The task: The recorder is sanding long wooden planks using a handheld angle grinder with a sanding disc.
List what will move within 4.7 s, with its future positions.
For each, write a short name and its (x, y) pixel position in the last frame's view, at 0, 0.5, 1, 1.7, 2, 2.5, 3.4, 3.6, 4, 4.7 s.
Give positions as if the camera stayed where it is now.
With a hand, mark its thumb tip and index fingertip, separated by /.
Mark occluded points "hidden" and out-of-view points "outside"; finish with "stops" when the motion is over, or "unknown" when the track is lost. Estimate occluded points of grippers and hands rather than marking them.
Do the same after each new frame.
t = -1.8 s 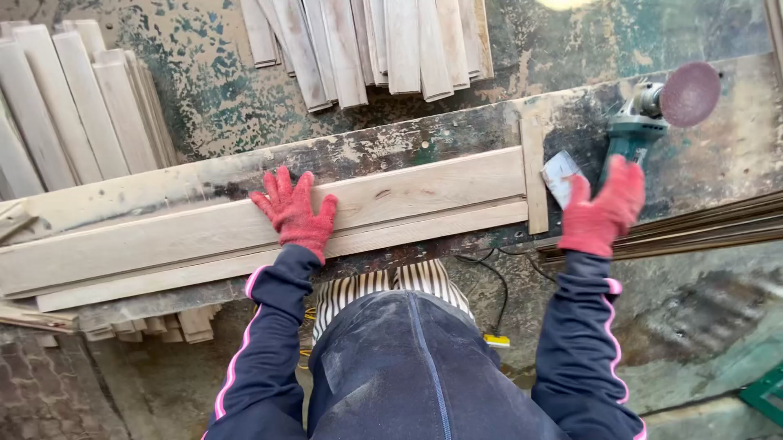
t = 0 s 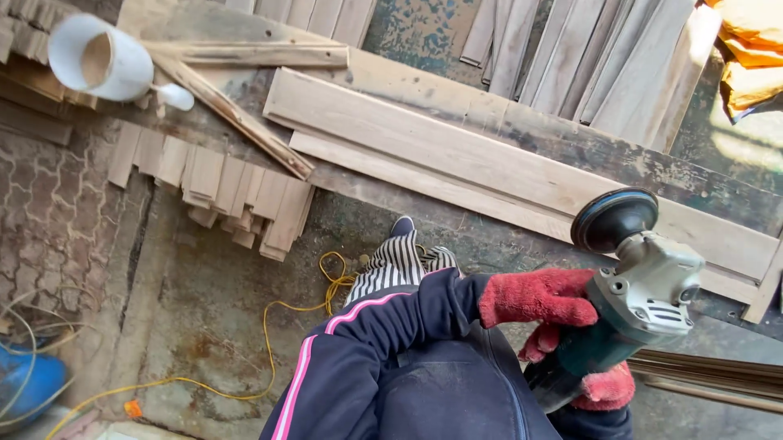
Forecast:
teal angle grinder with sanding disc: (624, 306) (544, 272) (468, 234) (421, 175) (470, 186) (490, 186) (419, 157) (406, 151) (382, 142) (330, 121)
left hand: (586, 318)/(609, 308) (496, 274)/(520, 271) (433, 259)/(468, 242) (436, 204)/(434, 189) (482, 224)/(473, 203) (503, 227)/(493, 204) (437, 190)/(432, 177) (422, 185)/(419, 172) (404, 175)/(402, 163) (359, 144)/(356, 139)

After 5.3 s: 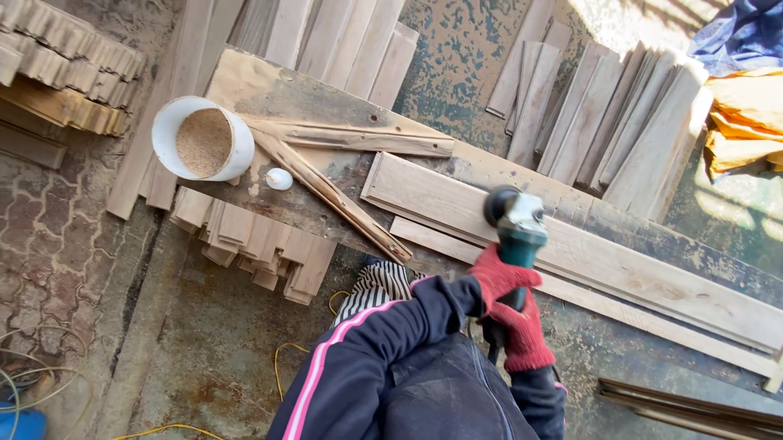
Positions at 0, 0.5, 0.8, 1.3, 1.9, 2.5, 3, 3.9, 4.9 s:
teal angle grinder with sanding disc: (517, 241) (471, 223) (422, 210) (405, 211) (498, 244) (492, 241) (571, 260) (436, 209) (415, 200)
left hand: (533, 279)/(511, 256) (488, 262)/(472, 243) (447, 239)/(430, 223) (434, 237)/(417, 224) (513, 281)/(497, 257) (512, 278)/(499, 266) (577, 300)/(557, 273) (457, 241)/(443, 225) (436, 233)/(424, 218)
right hand: (487, 309)/(498, 292) (453, 296)/(460, 276) (407, 288)/(425, 259) (393, 294)/(414, 262) (458, 312)/(478, 293) (466, 307)/(481, 285) (524, 314)/(540, 304) (412, 281)/(429, 261) (396, 274)/(413, 257)

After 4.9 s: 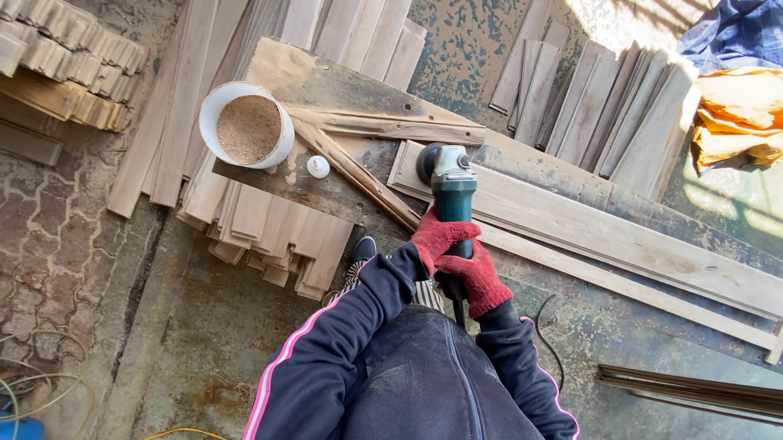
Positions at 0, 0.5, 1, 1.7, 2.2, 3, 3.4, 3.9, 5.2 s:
teal angle grinder with sanding disc: (451, 192) (490, 201) (505, 206) (481, 194) (579, 241) (440, 182) (464, 200) (539, 233) (454, 206)
left hand: (473, 225)/(457, 210) (507, 237)/(490, 221) (517, 239)/(501, 222) (498, 223)/(480, 209) (585, 279)/(564, 255) (461, 209)/(445, 198) (485, 232)/(470, 217) (549, 273)/(531, 250) (478, 234)/(460, 222)
right hand: (437, 265)/(450, 249) (469, 270)/(482, 258) (479, 274)/(492, 261) (474, 265)/(484, 250) (538, 294)/(549, 286) (437, 254)/(447, 239) (451, 272)/(464, 257) (502, 296)/(515, 283) (451, 278)/(463, 259)

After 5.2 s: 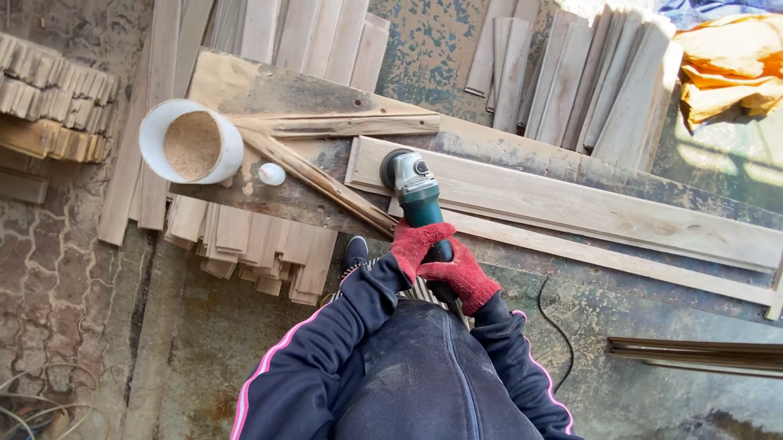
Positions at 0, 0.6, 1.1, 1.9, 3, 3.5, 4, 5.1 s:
teal angle grinder with sanding disc: (418, 199) (537, 210) (466, 191) (528, 211) (510, 218) (467, 211) (507, 212) (510, 217)
left hand: (447, 224)/(431, 214) (553, 248)/(530, 229) (488, 215)/(469, 205) (541, 245)/(524, 226) (528, 252)/(508, 233) (490, 237)/(475, 229) (528, 248)/(508, 230) (532, 254)/(510, 235)
right hand: (420, 272)/(433, 251) (505, 274)/(517, 262) (465, 263)/(475, 246) (503, 277)/(513, 263) (487, 285)/(500, 271) (463, 287)/(473, 263) (479, 283)/(491, 266) (475, 281)/(489, 267)

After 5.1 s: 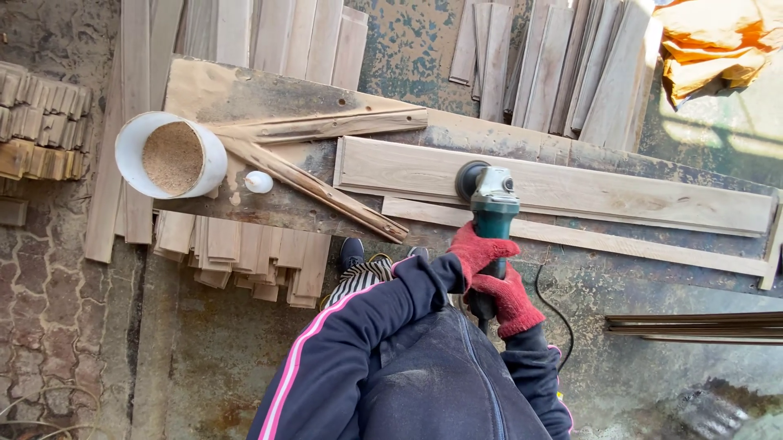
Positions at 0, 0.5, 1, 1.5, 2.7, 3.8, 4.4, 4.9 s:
teal angle grinder with sanding disc: (493, 213) (379, 186) (446, 203) (372, 195) (399, 177) (481, 183) (374, 179) (435, 199)
left hand: (517, 250)/(495, 230) (408, 204)/(394, 198) (471, 233)/(453, 218) (406, 214)/(390, 210) (430, 195)/(413, 191) (509, 217)/(488, 202) (403, 197)/(390, 188) (463, 227)/(448, 209)
right hand: (461, 282)/(475, 266) (388, 266)/(399, 242) (428, 279)/(443, 260) (381, 279)/(392, 247) (407, 253)/(417, 229) (456, 259)/(467, 243) (381, 255)/(393, 239) (405, 280)/(420, 267)

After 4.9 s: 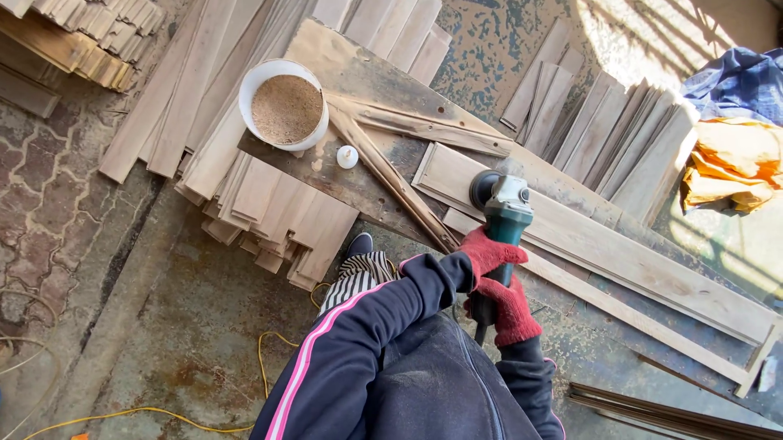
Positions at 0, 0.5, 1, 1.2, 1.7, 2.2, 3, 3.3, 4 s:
teal angle grinder with sanding disc: (505, 220) (450, 205) (453, 204) (463, 207) (449, 195) (457, 203) (472, 202) (475, 207) (584, 252)
left hand: (518, 255)/(502, 235) (476, 238)/(461, 224) (476, 233)/(461, 222) (489, 239)/(472, 225) (474, 224)/(458, 214) (478, 230)/(464, 218) (487, 230)/(478, 225) (486, 234)/(470, 225) (590, 285)/(566, 265)
right hand: (463, 285)/(475, 277) (438, 280)/(451, 263) (441, 278)/(454, 262) (446, 280)/(460, 264) (437, 269)/(450, 254) (444, 275)/(456, 261) (450, 271)/(463, 257) (461, 277)/(472, 261) (554, 308)/(560, 296)

